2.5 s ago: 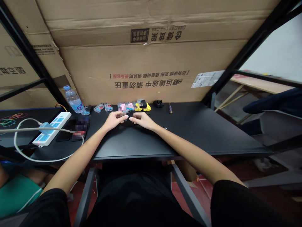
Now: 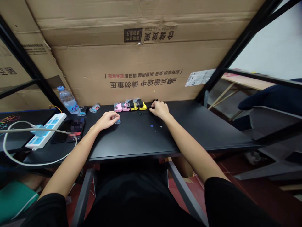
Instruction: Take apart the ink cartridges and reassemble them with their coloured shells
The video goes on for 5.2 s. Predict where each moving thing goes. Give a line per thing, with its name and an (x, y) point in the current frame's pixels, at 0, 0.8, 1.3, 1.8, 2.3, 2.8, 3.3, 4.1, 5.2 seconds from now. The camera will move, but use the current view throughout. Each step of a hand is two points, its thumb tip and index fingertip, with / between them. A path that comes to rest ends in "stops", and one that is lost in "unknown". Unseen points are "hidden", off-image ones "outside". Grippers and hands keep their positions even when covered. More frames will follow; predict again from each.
black cartridge shell: (153, 105) (126, 118) stops
left hand: (119, 118)/(119, 119) (124, 118)/(123, 119) (124, 120)/(123, 117) (122, 117)/(123, 113) (123, 118)/(123, 114) (123, 118)/(123, 114) (124, 119)/(123, 115) (124, 120)/(123, 117) (123, 121)/(123, 117)
right hand: (151, 109)/(152, 107) (127, 121)/(124, 112) (134, 114)/(131, 110) (142, 115)/(142, 116) (141, 119)/(140, 120) (127, 120)/(126, 118) (126, 119)/(127, 117) (127, 121)/(126, 119) (139, 115)/(138, 115)

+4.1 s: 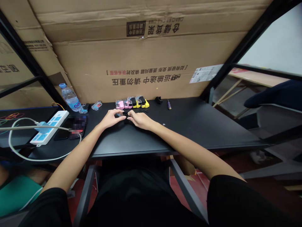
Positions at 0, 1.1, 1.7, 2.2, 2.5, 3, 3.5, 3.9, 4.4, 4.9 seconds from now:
right hand: (129, 119)/(128, 117) (141, 112)/(140, 113) (135, 115)/(134, 115) (132, 118)/(131, 117) (133, 119)/(132, 118) (131, 115)/(128, 114) (131, 117)/(126, 116) (130, 117)/(126, 115) (131, 116)/(125, 116) (131, 114)/(128, 115)

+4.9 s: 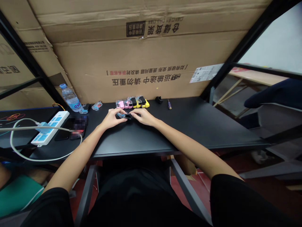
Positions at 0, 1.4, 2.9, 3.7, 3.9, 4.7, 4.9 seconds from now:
black cartridge shell: (128, 116) (129, 118) (138, 112) (138, 113) (137, 114) (138, 115) (135, 113)
left hand: (127, 119)/(126, 115) (128, 121)/(127, 116) (127, 121)/(128, 117) (125, 113)/(125, 114) stops
right hand: (132, 114)/(128, 115) (131, 117)/(130, 118) (133, 113)/(135, 113) (134, 116)/(132, 111) (136, 118)/(132, 114) stops

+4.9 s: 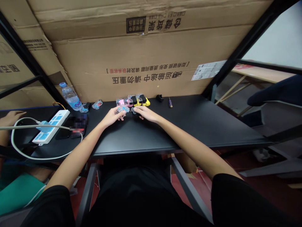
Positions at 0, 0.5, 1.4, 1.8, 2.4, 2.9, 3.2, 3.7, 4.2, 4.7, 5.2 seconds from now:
clear cartridge with blue and red gears: (124, 110) (124, 112) (125, 113) (125, 113) (125, 107) (124, 102) (125, 107) (126, 108) (119, 104) (120, 100) (121, 100)
black cartridge shell: (135, 111) (133, 114) (130, 115) (130, 115) (130, 108) (130, 103) (129, 108) (130, 109) (123, 105) (123, 102) (126, 101)
left hand: (127, 112)/(125, 113) (127, 112)/(125, 112) (129, 115)/(127, 115) (129, 114)/(127, 117) (125, 114)/(124, 113) (122, 107)/(123, 109) (126, 112)/(126, 116) (108, 110)/(107, 107) (109, 111)/(109, 110) (116, 111)/(119, 104) (109, 110)/(107, 104)
right hand: (133, 108)/(133, 113) (128, 112)/(128, 113) (128, 113)/(129, 116) (128, 113)/(129, 116) (130, 111)/(132, 112) (131, 106)/(131, 109) (128, 112)/(130, 116) (131, 108)/(131, 108) (128, 105)/(128, 106) (125, 104)/(124, 104) (132, 108)/(131, 109)

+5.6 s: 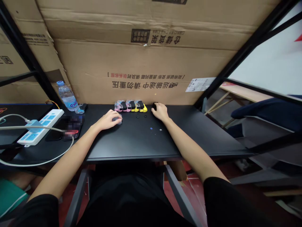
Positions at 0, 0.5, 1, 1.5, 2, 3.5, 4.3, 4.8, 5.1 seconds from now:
black cartridge shell: (154, 107) (148, 104) (123, 121) (124, 122) (126, 121) (126, 117) (125, 119) (124, 120) (124, 121)
left hand: (121, 120)/(122, 121) (120, 117)/(122, 113) (125, 121)/(126, 114) (124, 118)/(126, 114) (124, 119)/(126, 115) (125, 120)/(128, 112) (127, 124)/(130, 113) (124, 123)/(125, 119) (124, 124)/(125, 121)
right hand: (153, 108)/(154, 103) (149, 104)/(149, 101) (133, 115)/(132, 114) (135, 121)/(132, 121) (129, 122)/(129, 120) (126, 121)/(127, 121) (126, 121)/(128, 123) (143, 114)/(143, 114) (139, 119)/(139, 118)

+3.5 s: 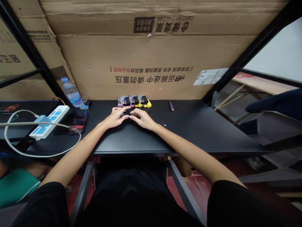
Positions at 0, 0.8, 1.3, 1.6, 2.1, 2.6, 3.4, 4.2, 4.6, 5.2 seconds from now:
left hand: (128, 115)/(131, 107) (130, 119)/(133, 108) (127, 119)/(128, 114) (127, 119)/(128, 116) (128, 120)/(130, 116) (129, 119)/(129, 114) (130, 121)/(130, 113) stops
right hand: (129, 116)/(131, 117) (129, 116)/(131, 118) (147, 110)/(147, 109) (142, 114)/(142, 113) (132, 115)/(131, 111) (134, 114)/(129, 112) (132, 116)/(128, 111) (133, 117)/(128, 115) (133, 117)/(128, 115) (133, 117)/(128, 113)

